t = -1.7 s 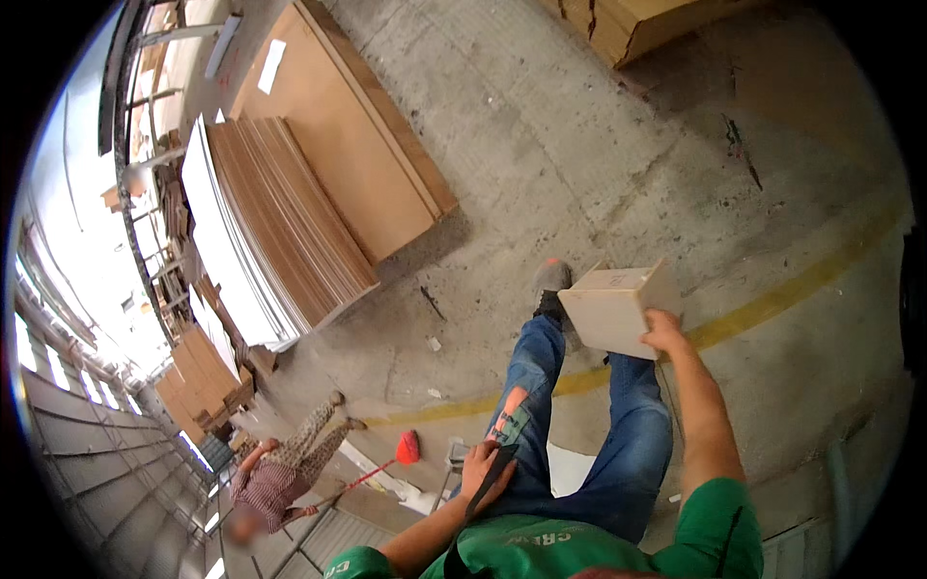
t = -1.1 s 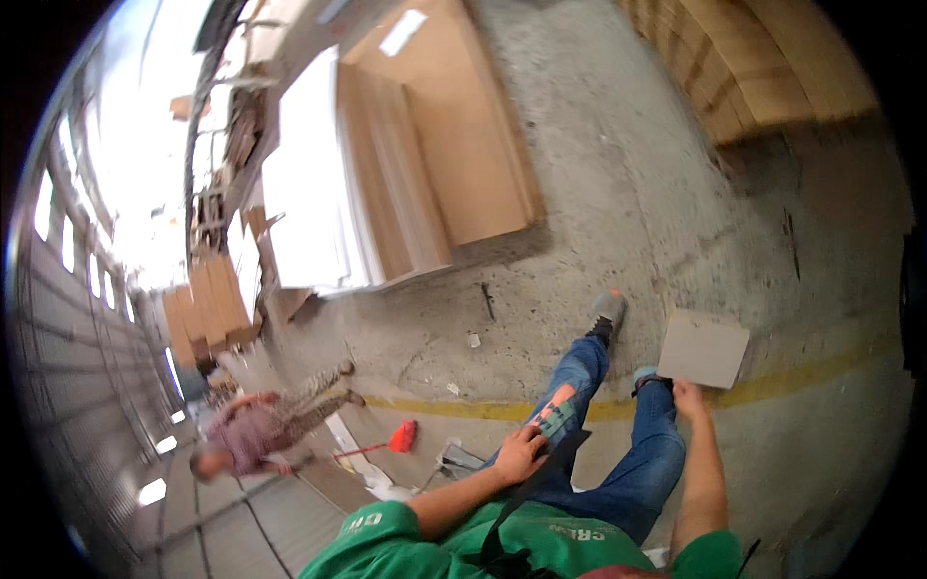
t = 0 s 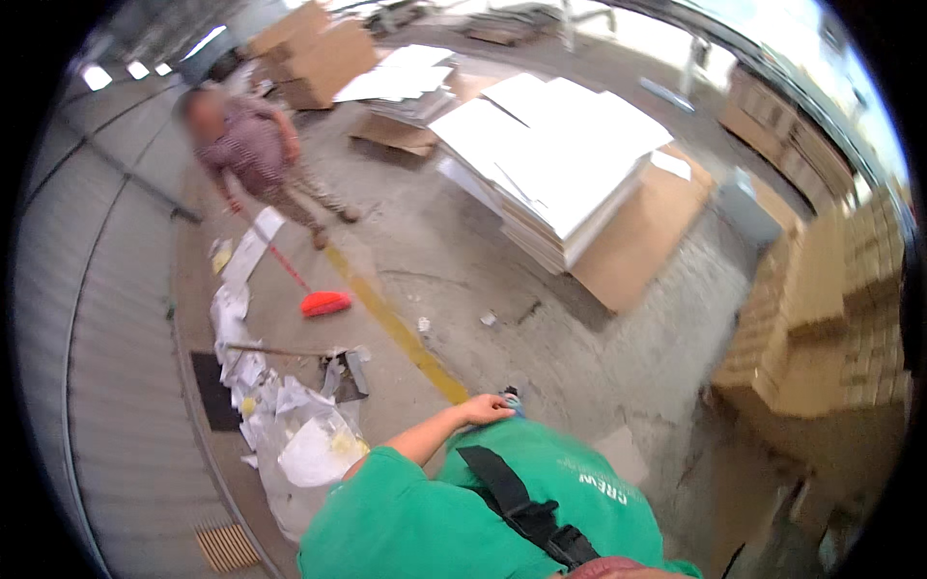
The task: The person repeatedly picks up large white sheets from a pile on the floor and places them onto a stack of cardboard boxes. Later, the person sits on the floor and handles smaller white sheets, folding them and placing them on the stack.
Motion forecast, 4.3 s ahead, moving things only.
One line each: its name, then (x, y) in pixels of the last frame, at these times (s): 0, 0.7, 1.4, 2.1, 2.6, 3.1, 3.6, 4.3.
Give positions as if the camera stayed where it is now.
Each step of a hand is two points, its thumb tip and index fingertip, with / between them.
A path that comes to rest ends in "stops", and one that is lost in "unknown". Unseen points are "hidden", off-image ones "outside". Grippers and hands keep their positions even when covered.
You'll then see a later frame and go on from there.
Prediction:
bundle of large white cardboard sheets: (568, 159) (568, 159) (568, 159) (578, 160) (589, 176) (587, 188) (581, 202) (582, 220)
left hand: (512, 414)/(507, 409) (502, 337)/(496, 343) (483, 187)/(475, 192) (498, 153)/(487, 156) (505, 171)/(497, 179) (505, 212)/(512, 229) (490, 217)/(500, 231) (464, 223)/(474, 242)
right hand: (600, 489)/(601, 485) (607, 428)/(609, 430) (657, 244)/(660, 249) (663, 144)/(665, 142) (638, 115)/(652, 124) (631, 119)/(646, 127) (640, 136)/(656, 150) (658, 158)/(667, 177)

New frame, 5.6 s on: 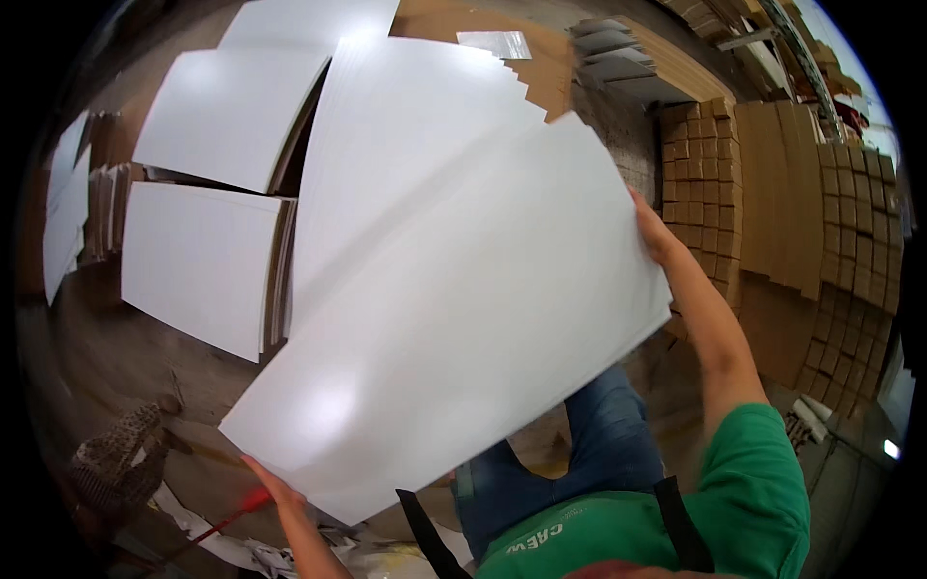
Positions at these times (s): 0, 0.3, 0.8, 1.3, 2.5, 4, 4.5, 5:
bundle of large white cardboard sheets: (478, 326) (561, 448) (610, 531) (631, 555) (707, 446) (657, 385) (673, 370) (676, 354)
left hand: (245, 457)/(266, 435) (215, 469)/(241, 445) (272, 536)/(277, 494) (530, 515)/(505, 465) (657, 397)/(626, 395) (598, 376)/(583, 384) (609, 351)/(604, 352) (609, 346)/(593, 346)
right hand: (632, 191)/(620, 200) (732, 340)/(698, 334) (685, 466)/(665, 448) (639, 544)/(624, 533) (714, 452)/(701, 449) (705, 370)/(705, 371) (733, 350)/(736, 353) (700, 409)/(699, 406)

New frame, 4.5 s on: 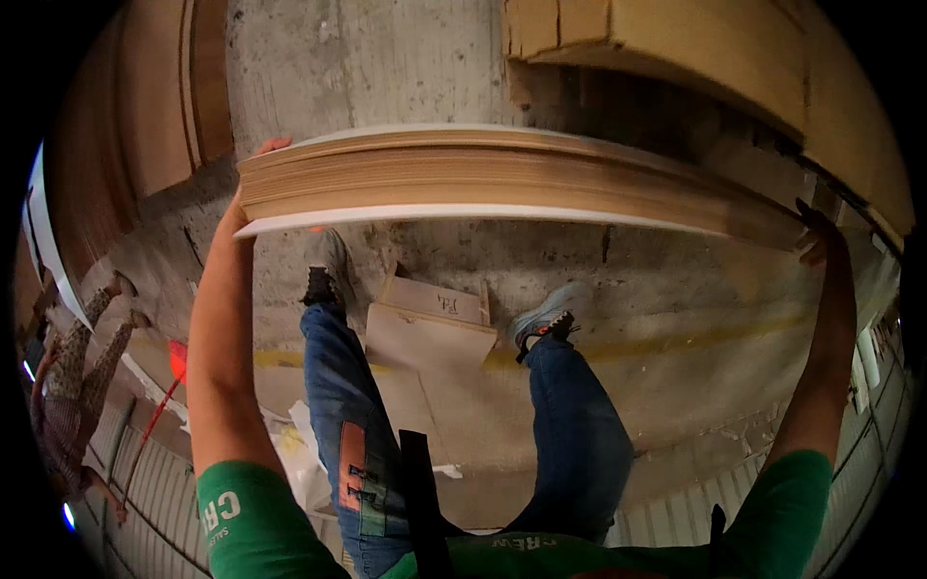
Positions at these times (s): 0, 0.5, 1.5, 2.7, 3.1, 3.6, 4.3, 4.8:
bundle of large white cardboard sheets: (514, 177) (531, 118) (515, 139) stops
left hand: (281, 143)/(298, 146) (262, 134)/(286, 139) (179, 413)/(197, 403) (92, 314)/(117, 316) (86, 298)/(104, 300) (91, 302)/(104, 292) (91, 319)/(106, 306) (85, 349)/(98, 333)
right hand: (797, 199)/(804, 215) (702, 322)/(704, 313) (226, 381)/(280, 389) unknown

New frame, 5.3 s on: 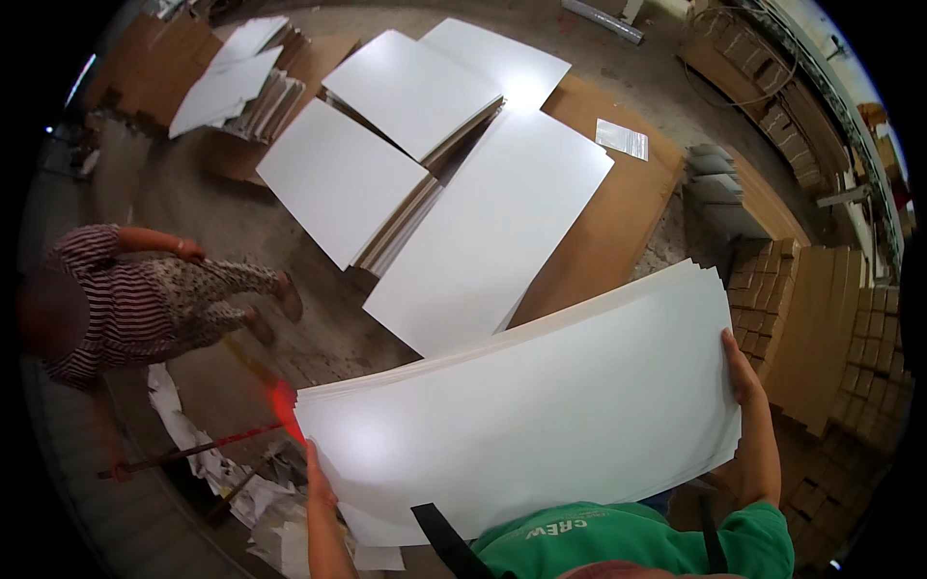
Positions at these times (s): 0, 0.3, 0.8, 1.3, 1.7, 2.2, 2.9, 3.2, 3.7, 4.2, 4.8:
bundle of large white cardboard sheets: (529, 420) (527, 443) (541, 510) (506, 497) (529, 496) (601, 524) (598, 506) (596, 501) (595, 498) (608, 489) (630, 454)
left hand: (307, 441)/(328, 433) (303, 441)/(319, 430) (370, 435)/(376, 431) (440, 401)/(431, 393) (486, 428)/(471, 416) (517, 465)/(508, 459) (572, 457)/(556, 457) (572, 449)/(551, 451) (589, 446)/(572, 451) (590, 439)/(573, 451) (596, 441)/(590, 442)
right hand: (726, 332)/(719, 341) (720, 395)/(710, 393) (680, 514)/(663, 512) unknown

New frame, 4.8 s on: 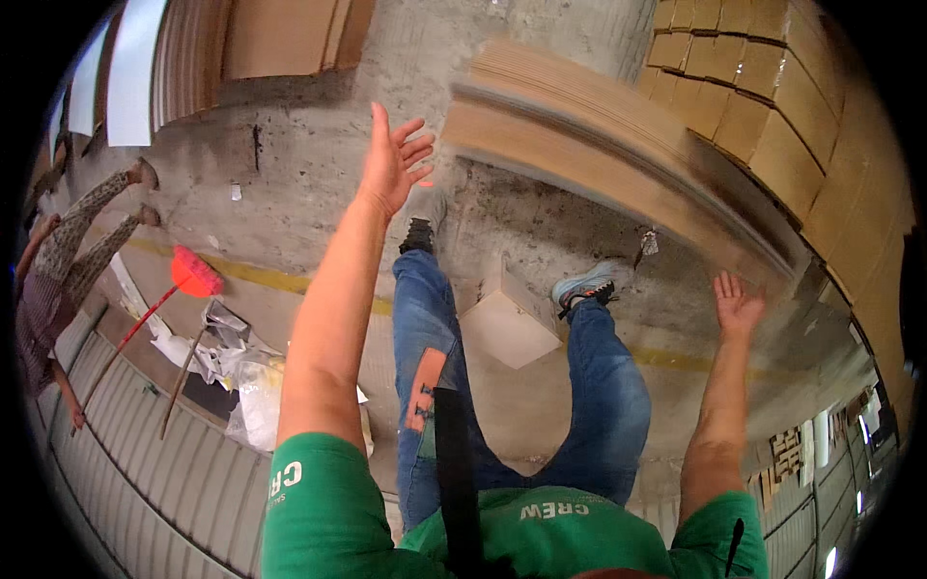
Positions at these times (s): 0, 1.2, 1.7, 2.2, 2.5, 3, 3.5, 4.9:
bundle of large white cardboard sheets: (135, 69) (135, 69) (135, 69) (135, 69) outside outside (172, 10) (65, 139)
left hand: (377, 110)/(419, 129) (203, 309)/(232, 300) (161, 264)/(191, 259) (135, 167)/(155, 169) (145, 134)/(164, 148) (142, 140)/(165, 152) (128, 168)/(152, 166) (49, 221)/(68, 201)
right hand: (760, 283)/(738, 277) (580, 287)/(595, 304) outside unknown

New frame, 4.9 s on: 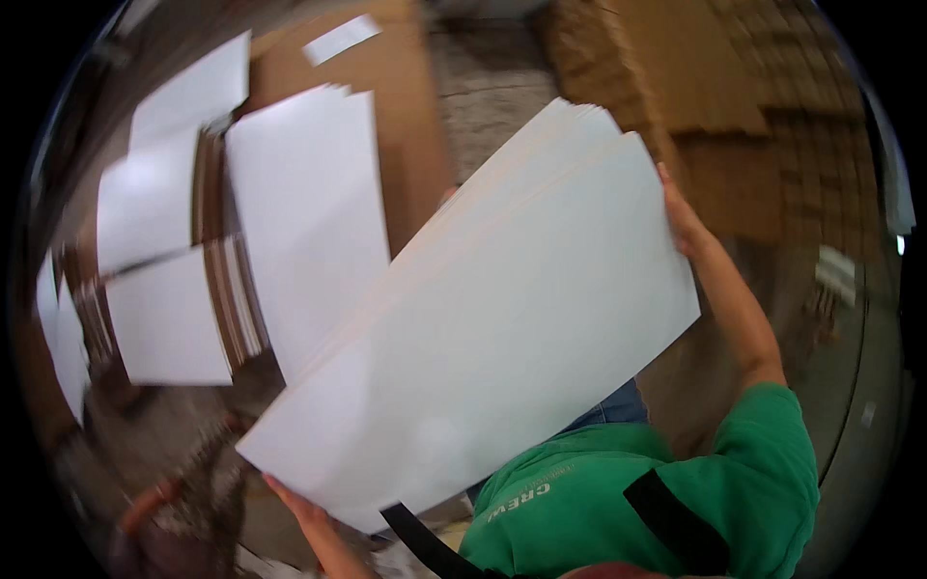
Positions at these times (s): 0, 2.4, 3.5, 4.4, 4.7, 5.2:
bundle of large white cardboard sheets: (485, 333) (662, 372) (633, 321) (649, 303) (646, 298) (638, 283)
left hand: (267, 470)/(280, 446) (547, 417)/(524, 406) (554, 323)/(541, 338) (564, 307)/(563, 321) (556, 311)/(559, 315) (569, 288)/(562, 289)
right hand: (661, 155)/(633, 168) (727, 325)/(711, 328) (690, 275)/(689, 279) (706, 253)/(706, 256) (711, 250)/(708, 251) (725, 287)/(723, 281)

